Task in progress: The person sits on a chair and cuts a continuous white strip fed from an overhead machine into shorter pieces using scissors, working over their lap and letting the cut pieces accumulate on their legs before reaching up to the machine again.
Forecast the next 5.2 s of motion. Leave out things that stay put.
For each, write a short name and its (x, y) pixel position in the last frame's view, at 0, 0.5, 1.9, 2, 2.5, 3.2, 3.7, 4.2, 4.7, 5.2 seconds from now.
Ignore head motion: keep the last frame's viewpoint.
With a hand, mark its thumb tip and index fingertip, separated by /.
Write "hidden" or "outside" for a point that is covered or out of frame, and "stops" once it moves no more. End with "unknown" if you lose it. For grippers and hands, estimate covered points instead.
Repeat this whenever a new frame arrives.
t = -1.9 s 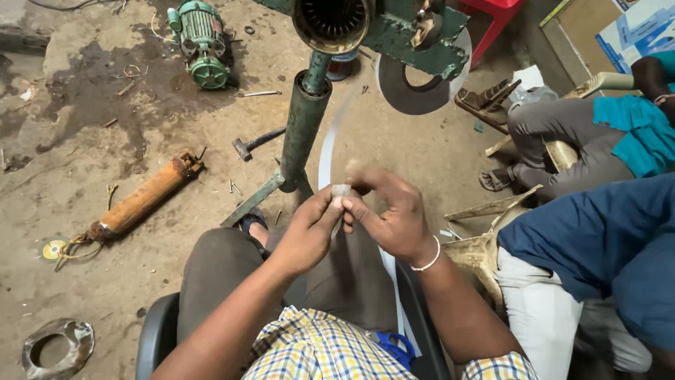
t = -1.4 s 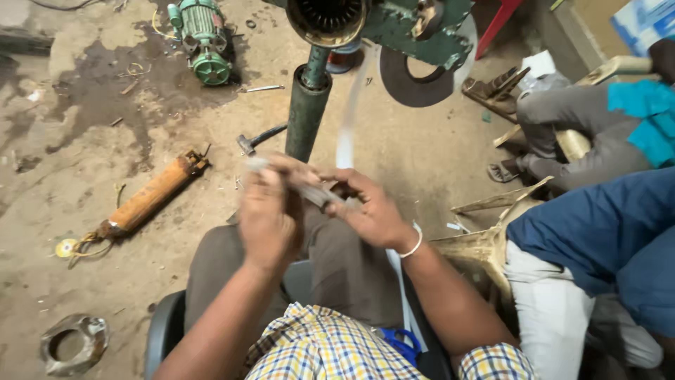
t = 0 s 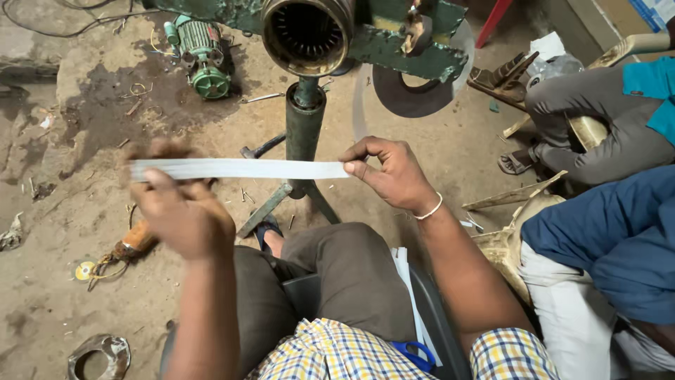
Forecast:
blue-handled scissors: (411, 354) (411, 354) (338, 215) (337, 213) (340, 212) (339, 215) (383, 297) (403, 358) stops
long continuous white strip: (359, 111) (356, 116) (328, 125) (326, 123) (327, 124) (330, 124) (331, 132) stops
short white template strip: (243, 169) (320, 198) (296, 190) (296, 191) (296, 193) (296, 195) (285, 198) (340, 281) (315, 246) (358, 278)
short white strip piece: hidden hidden hidden hidden hidden hidden (298, 192) (381, 291) (382, 277) (404, 284)
left hand: (149, 174)/(145, 152) (336, 188)/(334, 168) (300, 174)/(297, 163) (300, 174)/(297, 163) (301, 174)/(298, 164) (302, 175)/(299, 166) (298, 200)/(294, 191) (366, 286)/(368, 277) (320, 245)/(317, 242) (361, 283)/(363, 274)
right hand: (348, 166)/(346, 159) (337, 178)/(332, 172) (345, 237)/(335, 233) (343, 236)/(334, 231) (345, 234)/(335, 230) (344, 236)/(335, 233) (396, 318)/(398, 297) (387, 300)/(389, 274) (432, 313)/(431, 302) (434, 353)/(432, 333)

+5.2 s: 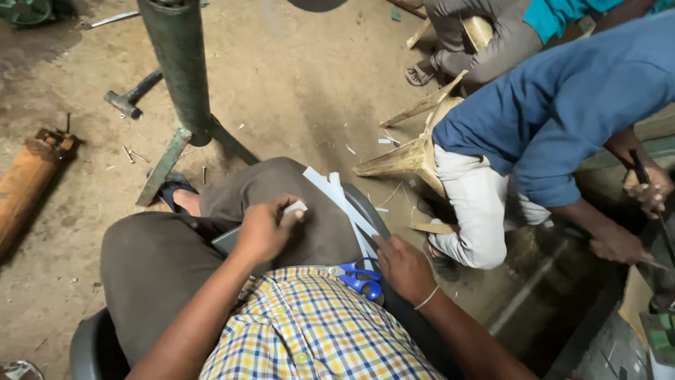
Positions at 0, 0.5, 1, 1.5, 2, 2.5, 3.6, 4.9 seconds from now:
long continuous white strip: (269, 16) (269, 16) (269, 16) outside (298, 76) outside outside (362, 105)
short white template strip: (294, 208) (295, 216) (271, 209) (258, 198) (258, 200) (249, 199) (258, 204) (241, 196)
short white strip piece: (342, 203) (346, 218) hidden hidden hidden hidden hidden hidden
left hand: (299, 212)/(298, 203) (298, 222)/(300, 215) (277, 212)/(277, 207) (267, 201)/(266, 197) (265, 204)/(266, 199) (257, 202)/(258, 196) (265, 208)/(267, 205) (244, 192)/(248, 185)
right hand: (380, 256)/(375, 240) (372, 250)/(373, 242) outside outside (375, 72)/(369, 72) outside (402, 12)/(403, 9) (411, 135)/(402, 134)

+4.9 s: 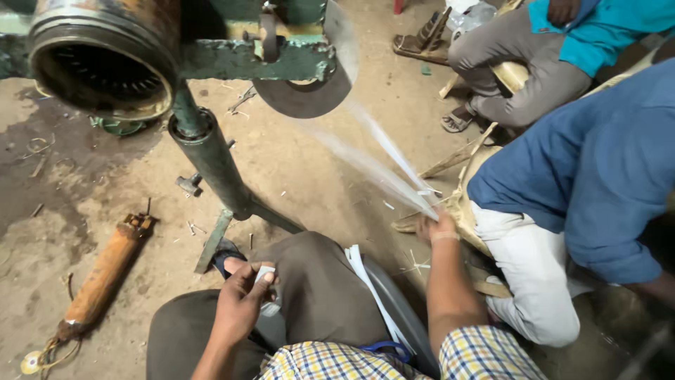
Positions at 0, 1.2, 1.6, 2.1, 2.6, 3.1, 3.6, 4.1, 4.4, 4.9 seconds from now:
long continuous white strip: (385, 174) (309, 137) (387, 97) (419, 93) (150, 216) (114, 226) (230, 202) (237, 204) (221, 202) (222, 227)
short white template strip: (266, 280) (241, 270) (112, 361) (165, 321) (176, 294) (169, 320) (201, 305) (234, 300) (235, 304) (245, 298)
roll of white strip: (305, 74) (309, 66) (319, 105) (312, 138) (288, 158) (245, 193) (142, 277) stops
green swivel stand with motor housing: (132, 53) (148, 38) (163, 20) (180, 12) (172, 42) (163, 79) (150, 127) stops
left hand: (268, 276)/(273, 268) (245, 274)/(247, 263) (64, 353)/(66, 339) (218, 320)/(225, 307) (147, 274)/(163, 256) (116, 301)/(95, 274) (209, 310)/(216, 284) (215, 294)/(235, 281) (229, 293)/(249, 284) (252, 296)/(272, 288)
right hand: (440, 197)/(430, 196) (342, 57)/(331, 43) outside (403, 156)/(399, 156) (189, 228)/(187, 220) (228, 271)/(215, 256) (239, 310)/(237, 275) (257, 305)/(267, 279) (268, 292)/(265, 274) (250, 299)/(242, 292)

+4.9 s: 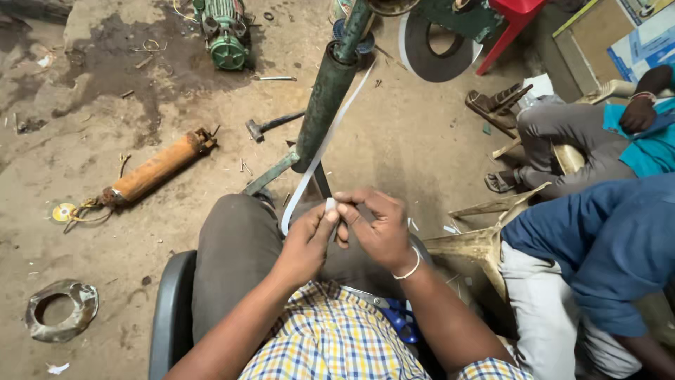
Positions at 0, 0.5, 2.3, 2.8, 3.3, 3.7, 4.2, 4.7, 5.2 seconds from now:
blue-handled scissors: (397, 317) (397, 317) hidden hidden (392, 311) (396, 312) (367, 266) (364, 238) (365, 241)
long continuous white strip: (322, 150) (336, 137) hidden (345, 184) (337, 197) (349, 152) (329, 154) (340, 131) (339, 138)
short white template strip: (331, 208) (319, 205) hidden hidden hidden (310, 224) (329, 222) (339, 224) (343, 228)
left hand: (334, 212)/(348, 216) (320, 200)/(334, 206) unknown
right hand: (344, 206)/(339, 197) (335, 228)/(337, 191) (341, 220)/(344, 206) (323, 228)/(326, 217) (388, 324)/(390, 316) (407, 337)/(402, 321) (373, 291)/(361, 286) (367, 261)/(356, 262) (367, 264)/(357, 266)

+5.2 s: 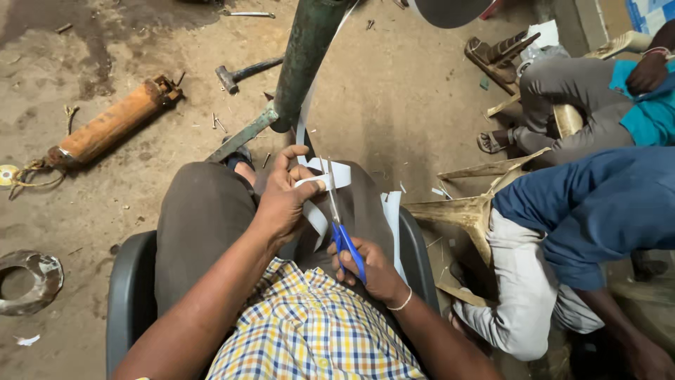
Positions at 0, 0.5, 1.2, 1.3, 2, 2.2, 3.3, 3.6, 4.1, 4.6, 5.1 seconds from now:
blue-handled scissors: (340, 229) (335, 239) (372, 294) stops
long continuous white strip: (308, 100) (308, 101) (318, 132) (318, 128) (328, 106) (334, 113) (322, 108) (315, 92) (313, 79) (314, 72) (314, 82)
short white template strip: (313, 213) (309, 205) (320, 215) (321, 214) (278, 174) (284, 183) (326, 217) (314, 188) (308, 185) (316, 175) (316, 176)
short white strip piece: hidden hidden (342, 216) (341, 216) (433, 193) (407, 240) hidden hidden hidden hidden hidden
left hand: (320, 184)/(308, 151) (316, 183)/(302, 147) (339, 217)/(332, 171) (338, 217)/(333, 175) (290, 183)/(281, 150) (294, 184)/(282, 144) (326, 204)/(331, 202) (313, 182)/(318, 174) (308, 172)/(326, 171) (322, 180)/(333, 186) (321, 183)/(331, 185)
right hand: (341, 255)/(331, 253) (340, 265)/(334, 268) (358, 254)/(366, 221) (346, 240)/(356, 215) (435, 238)/(440, 235) (415, 278)/(413, 272) (344, 212)/(351, 197) (312, 219)/(343, 189) (338, 181)/(347, 162) (330, 173)/(329, 162) (330, 178)/(328, 171)

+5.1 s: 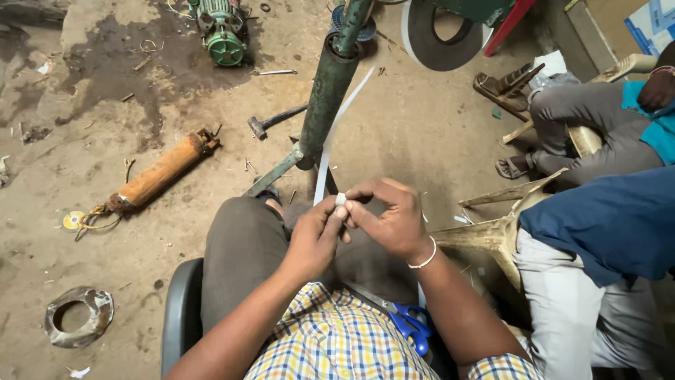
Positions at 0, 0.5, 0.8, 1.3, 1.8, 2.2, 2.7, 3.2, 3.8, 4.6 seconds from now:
blue-handled scissors: (394, 312) (394, 312) (394, 312) (394, 312) (394, 312) (394, 312) (394, 312) (397, 321) (378, 281) (368, 267)
long continuous white strip: (335, 125) (338, 123) (338, 126) (345, 138) (341, 147) (348, 145) (354, 144) (344, 152) (331, 146) (337, 153)
short white template strip: (341, 203) (339, 203) (313, 210) (254, 193) (250, 193) (254, 189) (333, 227) (322, 235) (338, 235) (345, 245)
left hand: (345, 210)/(354, 211) (342, 208)/(349, 214) (295, 187)/(309, 186) (166, 168)/(176, 158) (160, 169)/(169, 158) (168, 163)/(163, 148) (347, 232)/(348, 209) (326, 219)/(321, 202) (337, 216)/(328, 193) (348, 226)/(336, 199)
right hand: (352, 203)/(351, 197) (351, 201)/(350, 193) (319, 234)/(317, 201) (345, 228)/(339, 213) (352, 224)/(348, 212) (357, 219)/(353, 211) (358, 226)/(352, 219) (413, 355)/(412, 329) (388, 303)/(370, 305) (375, 291)/(360, 294)

